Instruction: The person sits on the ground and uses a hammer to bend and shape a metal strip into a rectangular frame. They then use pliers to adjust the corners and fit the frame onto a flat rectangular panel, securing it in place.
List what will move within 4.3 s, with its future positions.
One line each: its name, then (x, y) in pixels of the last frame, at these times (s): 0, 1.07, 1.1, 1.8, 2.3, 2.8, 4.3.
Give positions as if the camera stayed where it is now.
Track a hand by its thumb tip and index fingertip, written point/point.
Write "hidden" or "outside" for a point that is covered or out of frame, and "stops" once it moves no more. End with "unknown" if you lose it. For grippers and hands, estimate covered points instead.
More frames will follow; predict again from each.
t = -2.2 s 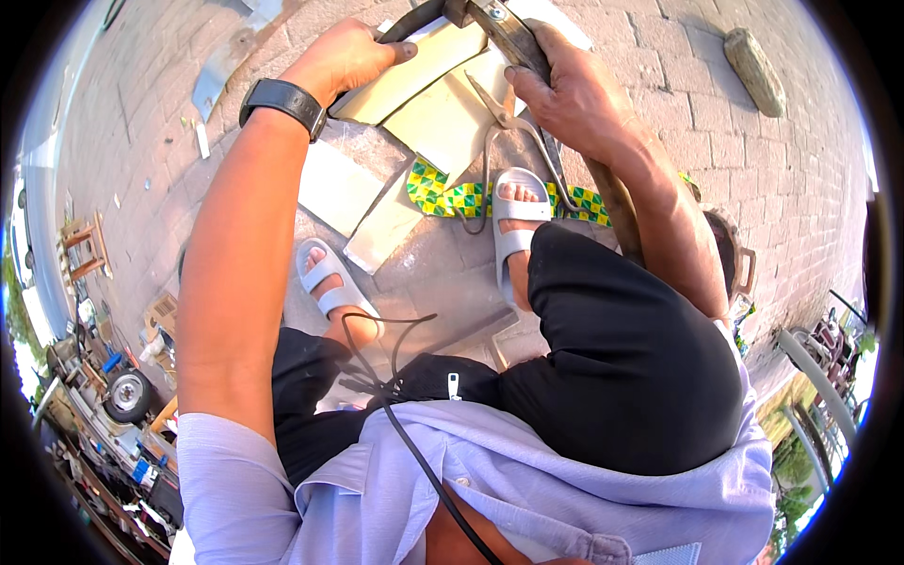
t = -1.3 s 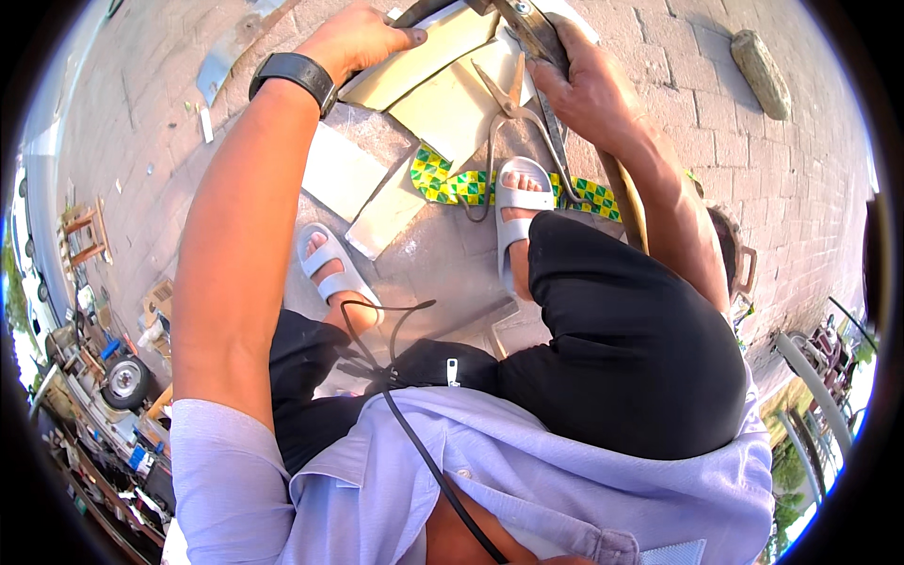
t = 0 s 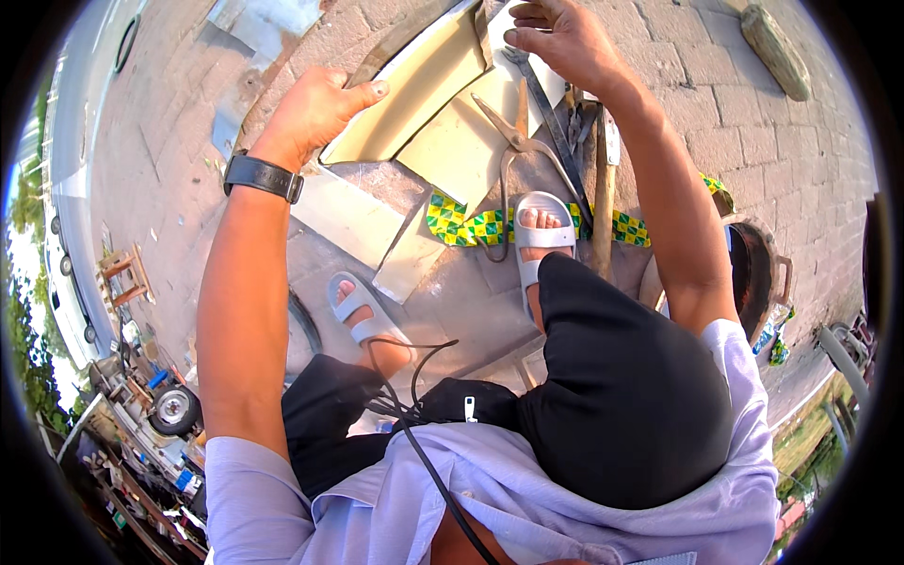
cream sheet-metal panel with gray edge strip: (410, 82) (414, 80) (413, 79) (411, 83) (401, 111) (395, 114) (389, 136)
left hand: (383, 89)/(345, 109) (377, 95)/(323, 121) (378, 93)/(324, 120) (379, 95)/(322, 119) (381, 95)/(345, 117) (314, 85)/(332, 92) (361, 182)/(361, 167)
right hand: (505, 32)/outside (469, 15)/(462, 14) (468, 13)/(459, 13) (468, 17)/(457, 7) (471, 17)/(469, 16) (477, 16)/(478, 15) (487, 8)/outside

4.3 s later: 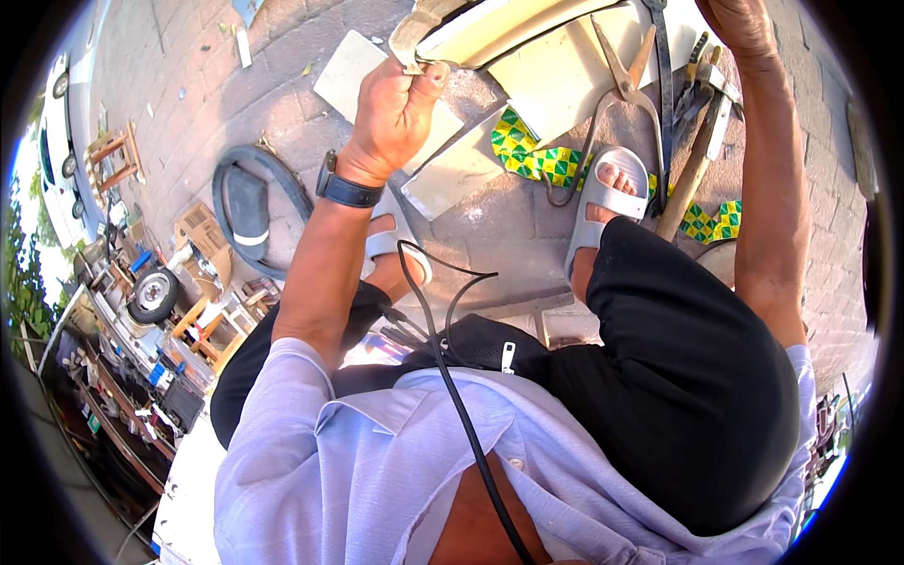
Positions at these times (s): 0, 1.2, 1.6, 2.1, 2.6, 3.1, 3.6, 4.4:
cream sheet-metal panel with gray edge strip: (501, 24) (495, 24) (492, 23) (503, 20) outside outside outside outside
left hand: (440, 71)/(443, 51) (435, 63)/(436, 42) (439, 54)/(436, 36) (431, 39)/(427, 32) (394, 62)/(394, 39) outside outside outside

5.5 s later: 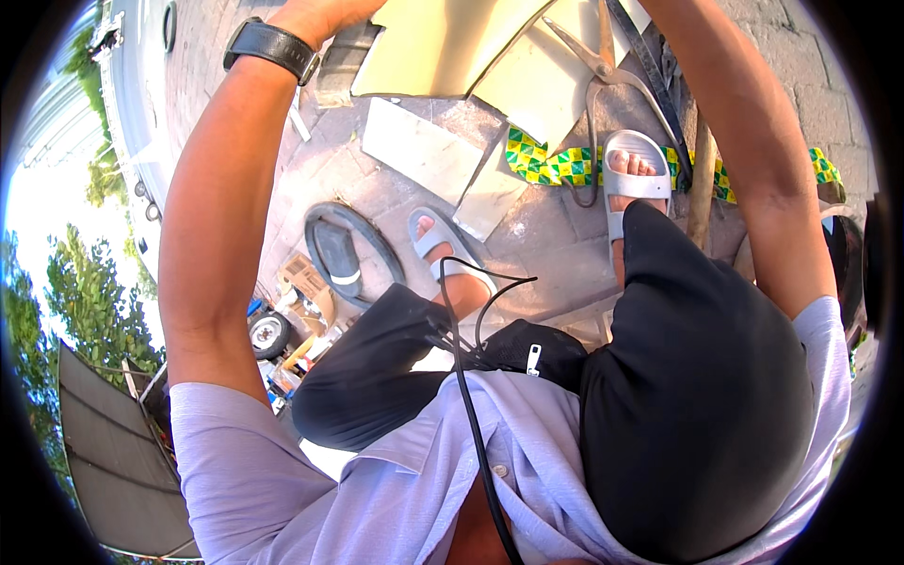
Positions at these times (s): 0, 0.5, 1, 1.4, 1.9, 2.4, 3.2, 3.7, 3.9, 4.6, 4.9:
cream sheet-metal panel with gray edge strip: (445, 40) (441, 43) (441, 45) (440, 46) (439, 45) (438, 48) (436, 46) (434, 49) (446, 41) (429, 64) (464, 74)
left hand: outside outside outside outside outside outside outside outside outside (384, 91)/(396, 84) (433, 96)/(453, 84)

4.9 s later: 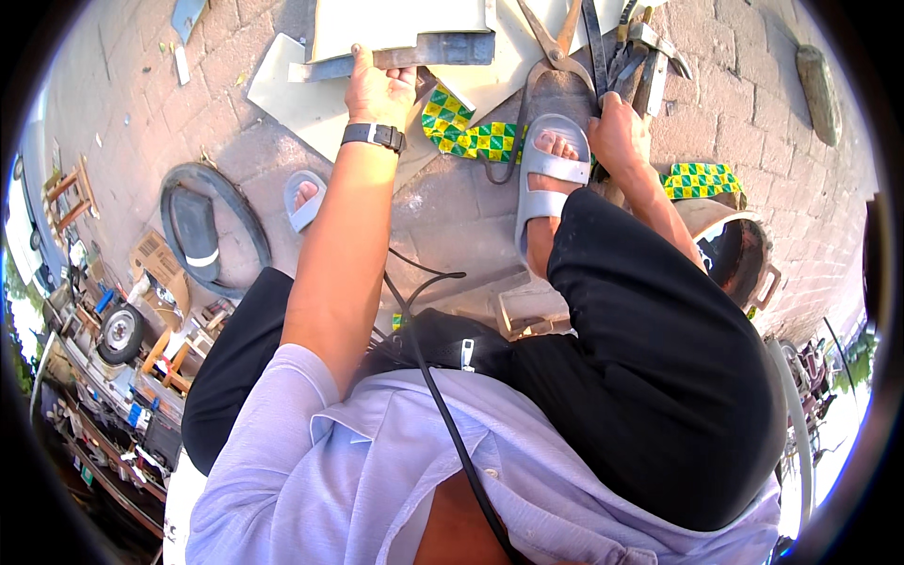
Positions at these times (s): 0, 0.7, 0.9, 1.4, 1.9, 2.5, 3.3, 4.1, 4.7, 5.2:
cream sheet-metal panel with gray edge strip: (398, 24) (428, 24) (428, 24) (418, 38) (418, 38) (418, 38) (418, 38) (435, 26) stops
large iron tin snips: (558, 64) (581, 57) (631, 56) (711, 72) hidden outside (566, 68) (559, 91) (551, 85) (549, 86)
left hand: (352, 42)/(376, 34) (404, 39)/(446, 51) (411, 42)/(450, 57) (591, 125)/(545, 79) (799, 159)/(782, 84) (630, 149)/(598, 155) (389, 60)/(405, 71) (416, 30)/(433, 39) stops
right hand: (593, 121)/(607, 112) (601, 97)/(607, 117) (636, 108)/(640, 133) (694, 152)/(683, 185) (828, 355)/(815, 345) (670, 120)/(637, 59) (604, 164)/(587, 142) (582, 182)/(570, 170) (562, 174)/(559, 157) (559, 172)/(557, 153)

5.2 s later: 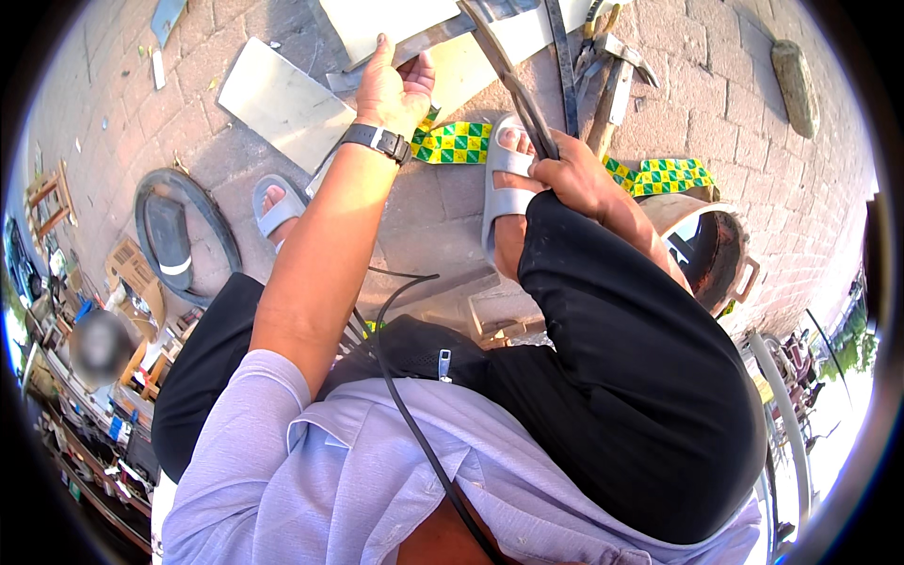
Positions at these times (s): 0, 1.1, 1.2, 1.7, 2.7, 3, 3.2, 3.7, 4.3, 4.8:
left hand: (380, 33)/(401, 45) (379, 34)/(401, 49) (378, 35)/(401, 50) (378, 36)/(399, 49) (377, 38)/(398, 50) (375, 39)/(396, 50) (377, 38)/(397, 51) (376, 40)/(396, 49) (402, 21)/(430, 31) (404, 21)/(424, 29)
right hand: (524, 168)/(522, 150) (526, 169)/(521, 149) (526, 169)/(521, 149) (521, 174)/(522, 152) (522, 154)/(516, 152) (521, 159)/(515, 150) (520, 163)/(509, 147) (523, 166)/(508, 147) (528, 186)/(524, 173) (550, 181)/(547, 173)

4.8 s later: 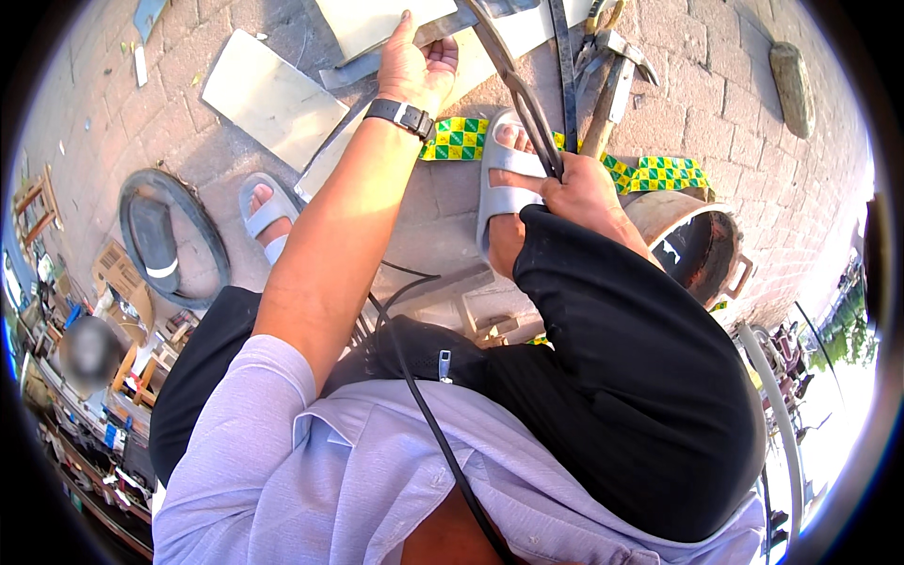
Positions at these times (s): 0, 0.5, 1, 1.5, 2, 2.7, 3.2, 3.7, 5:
large iron tin snips: (513, 78) (519, 70) (510, 75) (508, 78) (507, 78) (504, 77) (509, 83) (543, 97) (550, 106)
left hand: (401, 11)/(422, 20) (407, 9)/(427, 16) (401, 12)/(421, 20) (403, 15)/(424, 26) (402, 15)/(420, 24) (399, 15)/(418, 22) (397, 10)/(418, 18) (393, 8)/(413, 19) (348, 49)/(359, 59)
right hand: (550, 179)/(546, 171) (559, 170)/(558, 162) (523, 158)/(519, 156) (516, 141)/(514, 156) (517, 153)/(515, 162) (534, 173)/(543, 162) (534, 180)/(545, 179) (556, 194)/(548, 191) (568, 175)/(580, 160)

